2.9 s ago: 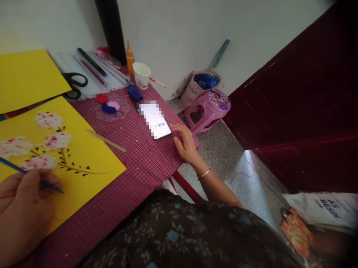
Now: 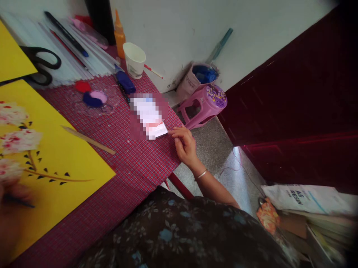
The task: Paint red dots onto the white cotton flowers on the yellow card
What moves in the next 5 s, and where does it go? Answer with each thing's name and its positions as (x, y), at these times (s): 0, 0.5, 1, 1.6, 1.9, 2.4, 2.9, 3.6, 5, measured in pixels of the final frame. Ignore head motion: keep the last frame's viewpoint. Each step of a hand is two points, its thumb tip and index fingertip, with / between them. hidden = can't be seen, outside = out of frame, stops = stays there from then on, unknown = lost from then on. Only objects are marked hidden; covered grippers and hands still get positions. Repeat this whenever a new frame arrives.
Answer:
blue paintbrush: hidden hidden outside (22, 129) (30, 133) (13, 160) (22, 162) (27, 166) hidden
right hand: (176, 140)/(171, 139) (56, 197)/(42, 192) (21, 169)/(18, 175) (50, 145)/(47, 149) (51, 152)/(44, 147) (43, 174)/(50, 166) (48, 174)/(52, 169) (53, 175)/(55, 172) unknown

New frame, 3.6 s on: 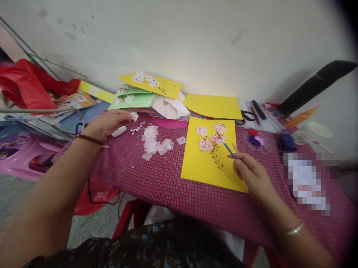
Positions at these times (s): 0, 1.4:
blue paintbrush: (228, 148) (168, 123)
right hand: (234, 159)/(229, 159) (164, 136)/(168, 140)

